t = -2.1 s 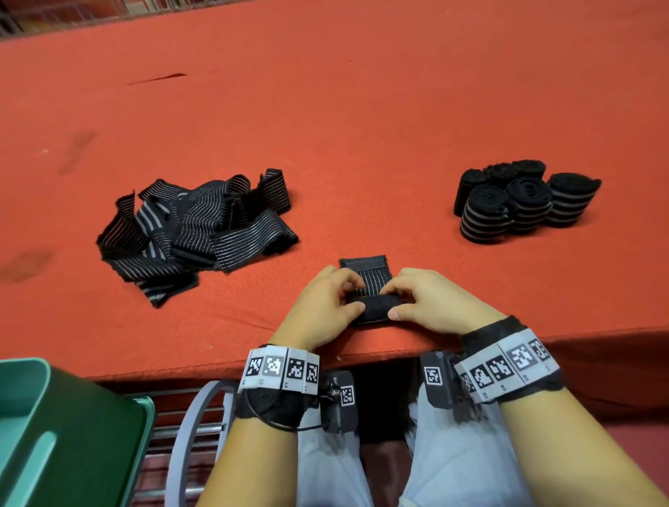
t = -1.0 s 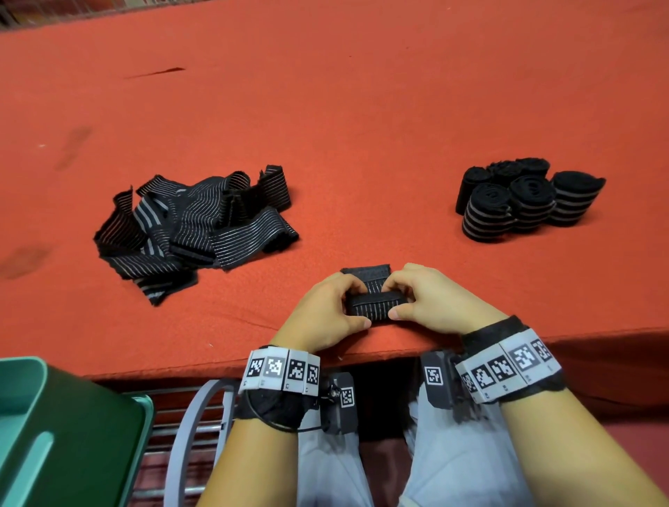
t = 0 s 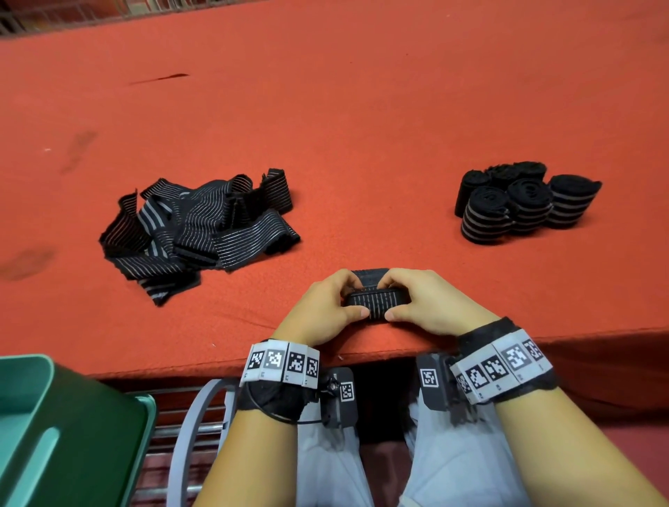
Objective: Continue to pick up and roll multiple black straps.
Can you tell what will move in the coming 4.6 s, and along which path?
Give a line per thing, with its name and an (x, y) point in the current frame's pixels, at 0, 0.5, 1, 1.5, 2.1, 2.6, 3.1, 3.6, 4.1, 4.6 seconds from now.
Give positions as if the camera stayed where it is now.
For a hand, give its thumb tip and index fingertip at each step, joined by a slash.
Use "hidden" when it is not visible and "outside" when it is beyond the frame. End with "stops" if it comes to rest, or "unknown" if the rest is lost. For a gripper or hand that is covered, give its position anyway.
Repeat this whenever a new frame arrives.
black striped strap: (375, 300) (376, 301) (374, 289) (374, 279) (379, 292) (448, 224) (562, 99) (569, 148) (570, 157) hidden
left hand: (367, 309)/(363, 292) (366, 298)/(364, 288) (362, 284)/(361, 279) (366, 273)/(363, 273) (369, 292)/(360, 280) (409, 241)/(398, 225) (495, 143)/(488, 131) (532, 178)/(533, 166) (534, 184)/(531, 174) (483, 175)/(480, 168)
right hand: (385, 317)/(379, 293) (383, 301)/(377, 291) (380, 294)/(376, 280) (378, 274)/(374, 277) (380, 287)/(378, 278) (420, 230)/(414, 213) (534, 118)/(529, 104) (565, 157)/(550, 149) (556, 170)/(538, 166) (481, 152)/(478, 139)

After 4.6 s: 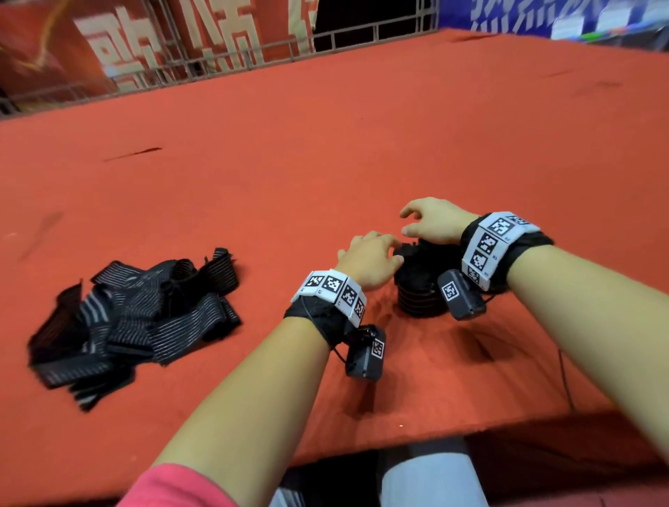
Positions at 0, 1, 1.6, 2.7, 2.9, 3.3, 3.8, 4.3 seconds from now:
black striped strap: (194, 327) (203, 321) (220, 308) (223, 314) (222, 315) (218, 311) (211, 337) (228, 319)
left hand: (401, 256)/(402, 245) (184, 315)/(199, 301) (182, 293)/(188, 307) (178, 308)/(201, 304) (171, 311)/(192, 308) (205, 310)/(218, 309) (212, 279)/(227, 314) (218, 300)/(222, 306)
right hand: (402, 231)/(401, 216) (219, 322)/(205, 309) (218, 288)/(222, 294) (254, 287)/(234, 289) (254, 288)/(244, 296) (228, 278)/(238, 266) (174, 327)/(202, 324) (226, 299)/(211, 305)

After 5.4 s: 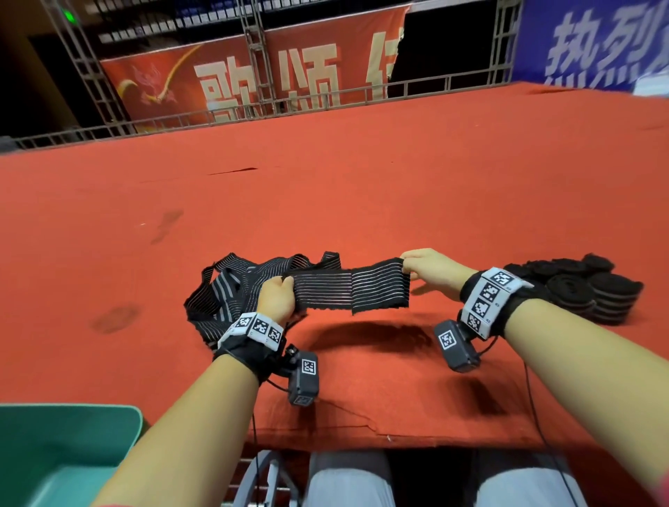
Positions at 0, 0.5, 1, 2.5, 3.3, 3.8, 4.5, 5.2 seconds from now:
black striped strap: (348, 287) (350, 310) (367, 368) (384, 382) stops
black striped strap: (325, 262) (325, 262) (325, 262) (325, 262) (310, 277) (310, 276) (369, 269) (358, 266)
left hand: (290, 277)/(294, 292) (273, 282)/(276, 297) (282, 347)/(279, 357) (283, 349)/(278, 337) (289, 294)/(295, 280) (286, 298)/(284, 282) (299, 306)/(298, 301) (340, 267)/(351, 259)
right hand: (402, 271)/(397, 272) (410, 321)/(419, 309) (443, 337)/(447, 353) (448, 335)/(445, 329) (324, 278)/(313, 269) (326, 288)/(325, 285) (382, 252)/(384, 251) (375, 258)/(370, 255)

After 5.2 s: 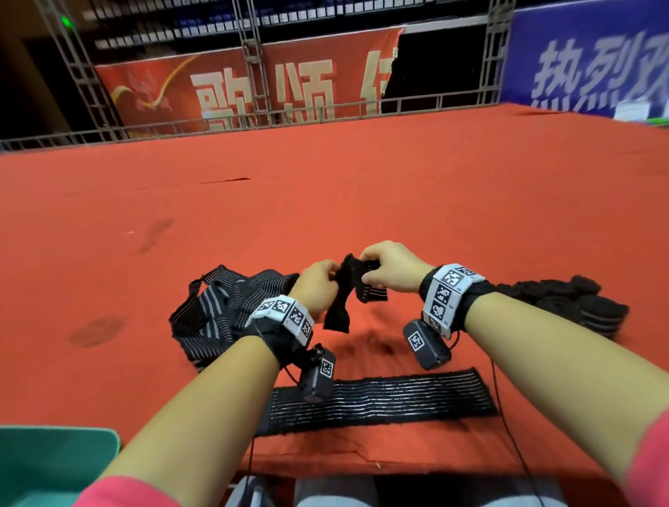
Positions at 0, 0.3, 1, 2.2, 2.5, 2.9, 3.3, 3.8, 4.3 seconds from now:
black striped strap: (350, 284) (354, 295) (362, 329) (372, 397) (373, 403) (377, 407) stops
left hand: (332, 284)/(344, 277) (305, 311)/(312, 307) (267, 321)/(270, 316) (261, 394)/(265, 384) (267, 405)/(268, 399) (270, 409)/(273, 407) (270, 409)/(273, 405) (265, 409)/(270, 404) (267, 412)/(262, 404)
right hand: (367, 277)/(362, 273) (393, 283)/(384, 277) (448, 314)/(438, 319) (467, 373)/(466, 355) (468, 384)/(462, 370) (475, 387)/(466, 375) (480, 391)/(467, 381) (481, 395)/(471, 387) (480, 391)/(483, 385)

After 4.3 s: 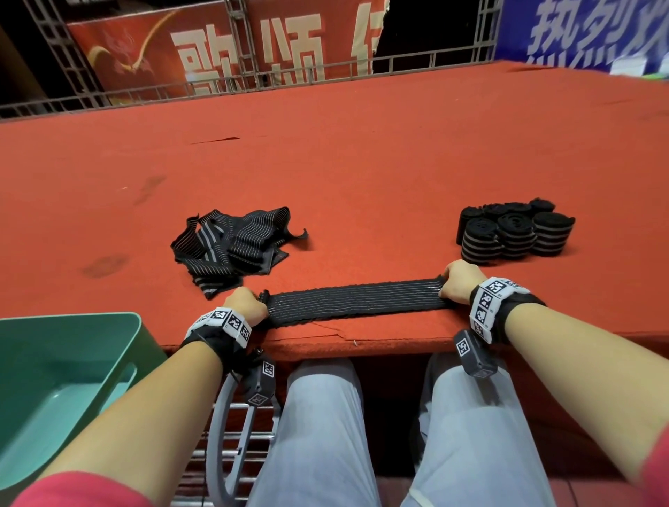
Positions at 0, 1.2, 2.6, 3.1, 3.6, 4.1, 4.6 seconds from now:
black striped strap: hidden (340, 273) (357, 325) (357, 331) (362, 331) (360, 331) hidden
black striped strap: (355, 301) (341, 256) (358, 267) stops
left hand: (262, 314)/(257, 309) (274, 275)/(273, 265) (342, 311)/(339, 309) (346, 330)/(349, 315) (343, 327)/(350, 315) (340, 329)/(348, 314) (344, 320)/(349, 318)
right hand: (443, 291)/(446, 287) (408, 225)/(398, 211) (363, 309)/(360, 303) (360, 327)/(359, 325) (370, 314)/(370, 323) (369, 319)/(369, 325) (363, 329)/(357, 328)

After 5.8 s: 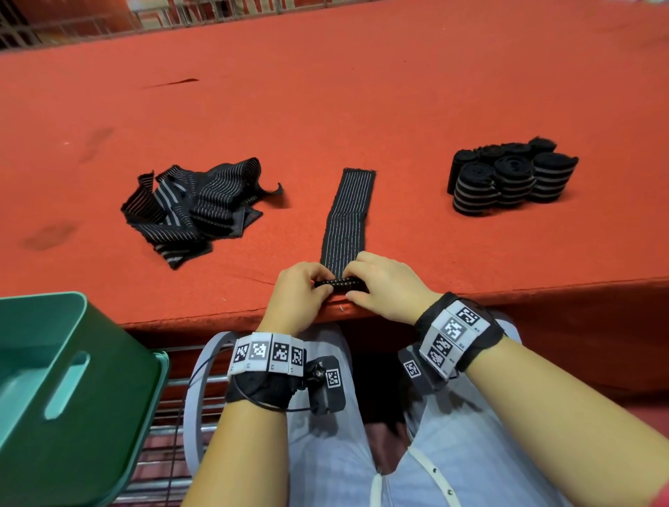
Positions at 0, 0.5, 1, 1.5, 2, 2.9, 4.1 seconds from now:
black striped strap: (346, 230) (360, 237) stops
left hand: (330, 284)/(334, 279) (364, 293)/(363, 289) (358, 288)/(364, 286) (365, 299)/(365, 282) (365, 297)/(363, 278) (355, 275)/(353, 279) (356, 276)/(356, 268)
right hand: (346, 293)/(346, 280) (385, 290)/(383, 283) (381, 286)/(382, 288) (379, 286)/(381, 281) (377, 298)/(376, 275) (382, 274)/(378, 273) (379, 279)/(375, 267)

